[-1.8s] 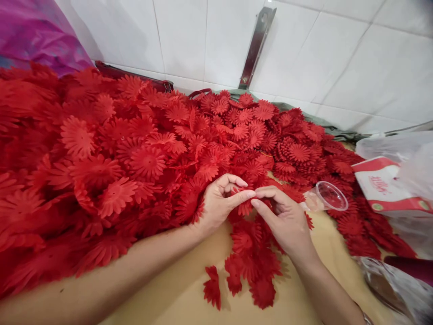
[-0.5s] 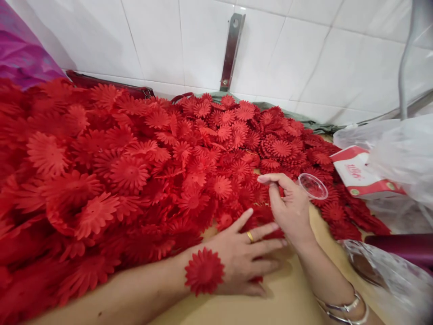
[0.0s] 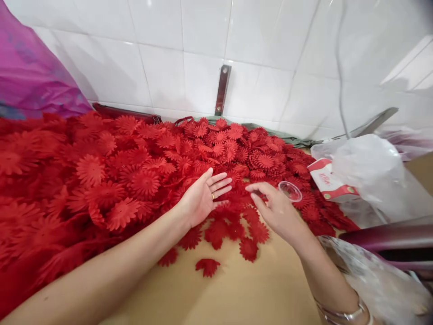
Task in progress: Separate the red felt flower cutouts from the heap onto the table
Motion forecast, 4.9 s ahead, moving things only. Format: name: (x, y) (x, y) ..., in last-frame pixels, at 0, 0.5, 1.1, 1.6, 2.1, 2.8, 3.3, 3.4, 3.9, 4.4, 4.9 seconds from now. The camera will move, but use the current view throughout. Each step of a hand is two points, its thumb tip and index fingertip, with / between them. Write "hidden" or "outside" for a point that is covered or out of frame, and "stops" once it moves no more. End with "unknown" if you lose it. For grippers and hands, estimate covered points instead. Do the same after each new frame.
small white tissue wad: hidden (282, 215) (282, 215) (282, 215) (282, 215) (285, 222) (286, 226) (288, 225) (285, 206) (259, 205) (259, 204)
thick red felt flower stack: hidden hidden hidden hidden hidden (260, 223) (254, 212) (254, 209) stops
left hand: (214, 168)/(230, 175) (268, 227)/(280, 265) (242, 197)/(245, 192) (271, 247)/(277, 219) (245, 222)/(246, 206) (257, 221)/(262, 213) (253, 211)/(252, 202) (255, 209)/(253, 199) (255, 209)/(253, 197) (259, 214)/(259, 204) (259, 214)/(261, 206)
right hand: (253, 194)/(246, 191) (254, 228)/(248, 218) (277, 218)/(273, 210) (278, 227)/(276, 225) (301, 211)/(310, 201) (273, 225)/(272, 213) (279, 227)/(277, 228) (280, 226)/(282, 228) (279, 213)/(279, 209) (257, 214)/(253, 208) (258, 213)/(254, 208)

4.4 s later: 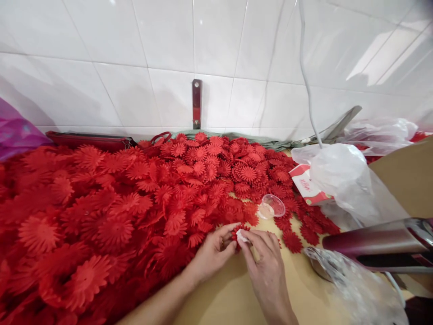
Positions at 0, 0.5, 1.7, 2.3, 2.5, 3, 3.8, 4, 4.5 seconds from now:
small white tissue wad: (242, 237) (243, 235) (248, 234) (259, 253) (257, 251) (257, 244) (256, 245) stops
thick red felt flower stack: (237, 236) (238, 234) (240, 236) (240, 231) (242, 235) (233, 221) (237, 228) stops
left hand: (244, 243)/(245, 226) (244, 241)/(247, 228) (242, 243)/(244, 228) (237, 233)/(236, 227) (239, 235)/(238, 226) (232, 224)/(228, 215) (234, 229)/(230, 217) (234, 230)/(230, 210) (233, 227)/(234, 220)
right hand: (243, 240)/(240, 232) (244, 240)/(239, 233) (248, 241)/(244, 232) (262, 251)/(263, 237) (243, 237)/(240, 229) (254, 233)/(245, 221) (237, 235)/(240, 218) (238, 236)/(238, 224) (243, 234)/(240, 220)

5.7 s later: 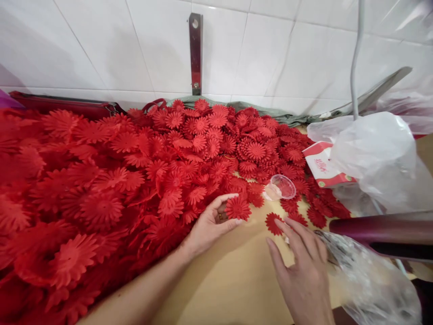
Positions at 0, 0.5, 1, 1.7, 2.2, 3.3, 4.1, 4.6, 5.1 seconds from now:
small white tissue wad: (286, 239) (294, 244) stops
thick red felt flower stack: (237, 209) (225, 220) (232, 217) (244, 214) (231, 214) (234, 202) stops
left hand: (244, 221)/(240, 197) (245, 229)/(230, 203) (242, 242)/(242, 212) (247, 228)/(248, 205) (237, 216)/(236, 212) (232, 207)/(225, 197) (232, 207)/(225, 198) (233, 209)/(225, 202) (236, 210)/(227, 200)
right hand: (272, 239)/(276, 222) (227, 223)/(215, 212) (226, 218)/(236, 238) (256, 200)/(242, 200) (242, 207)/(233, 198) (236, 211)/(235, 200) (238, 209)/(238, 196) (237, 211)/(233, 206) (240, 209)/(237, 206)

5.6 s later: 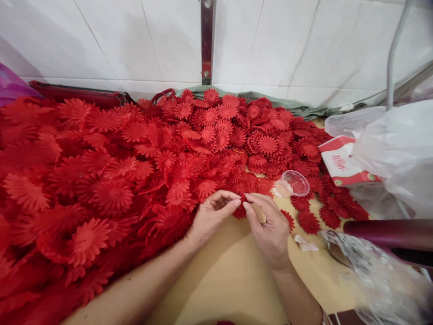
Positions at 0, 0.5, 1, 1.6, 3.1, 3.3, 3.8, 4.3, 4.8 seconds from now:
thick red felt flower stack: (242, 200) (241, 202) (241, 206) (241, 207) (237, 200) (232, 199) (236, 203) (245, 247) (246, 251)
thin red felt flower stack: hidden hidden hidden hidden (248, 201) (250, 199) (258, 195) (262, 194) (242, 199)
left hand: (244, 201)/(239, 200) (243, 201)/(237, 201) (245, 204)/(239, 204) (243, 206)/(238, 204) (232, 197)/(230, 193) (228, 195)/(227, 193) (237, 210)/(237, 195) (257, 240)/(259, 239) (245, 203)/(241, 198)
right hand: (247, 204)/(244, 197) (247, 205)/(241, 199) (246, 207)/(242, 206) (247, 208)/(242, 208) (255, 200)/(254, 201) (260, 197)/(260, 198) (269, 196)/(270, 197) (274, 198)/(273, 198) (260, 199)/(252, 192)

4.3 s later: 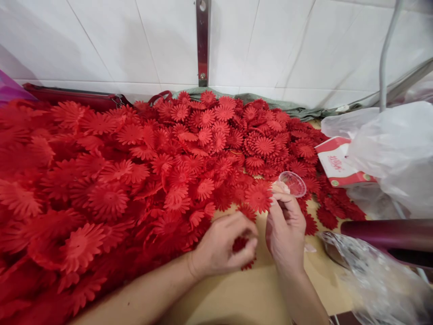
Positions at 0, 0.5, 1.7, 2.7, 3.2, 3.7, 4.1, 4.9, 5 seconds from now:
thin red felt flower stack: (259, 196) (239, 202) (239, 202) (240, 200) (239, 205) (239, 209) (239, 209) (254, 197) (253, 197)
left hand: (255, 243)/(257, 242) (242, 205)/(238, 200) (242, 205)/(239, 206) (241, 207)/(241, 203) (238, 204)/(239, 206) (240, 207)/(237, 209) (239, 208)/(237, 210) (225, 197)/(218, 197) (226, 196)/(218, 192)
right hand: (271, 200)/(270, 200) (257, 201)/(250, 194) (245, 204)/(246, 203) (244, 207)/(241, 201) (243, 207)/(241, 204) (243, 209)/(239, 207) (244, 209)/(239, 208) (265, 197)/(265, 196) (273, 193)/(265, 193)

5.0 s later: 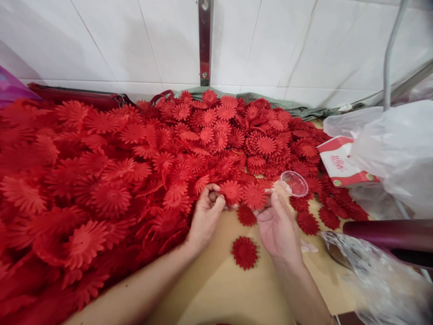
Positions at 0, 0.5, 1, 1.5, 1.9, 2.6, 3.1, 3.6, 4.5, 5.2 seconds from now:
thin red felt flower stack: (254, 196) (252, 199) (245, 200) (242, 198) (244, 197) (242, 200) stops
red felt flower cutout: (231, 191) (225, 185) hidden hidden hidden hidden hidden hidden hidden hidden
left hand: (227, 195)/(219, 191) (226, 197)/(234, 199) (239, 203)/(241, 203) (238, 199)/(234, 202) (238, 201)/(237, 193) (241, 203)/(245, 201) (241, 204)/(243, 203) stops
right hand: (274, 192)/(266, 192) (256, 198)/(260, 191) (245, 202)/(251, 198) (246, 203)/(252, 194) (253, 201)/(251, 202) (247, 205)/(245, 200) (247, 206)/(242, 204) stops

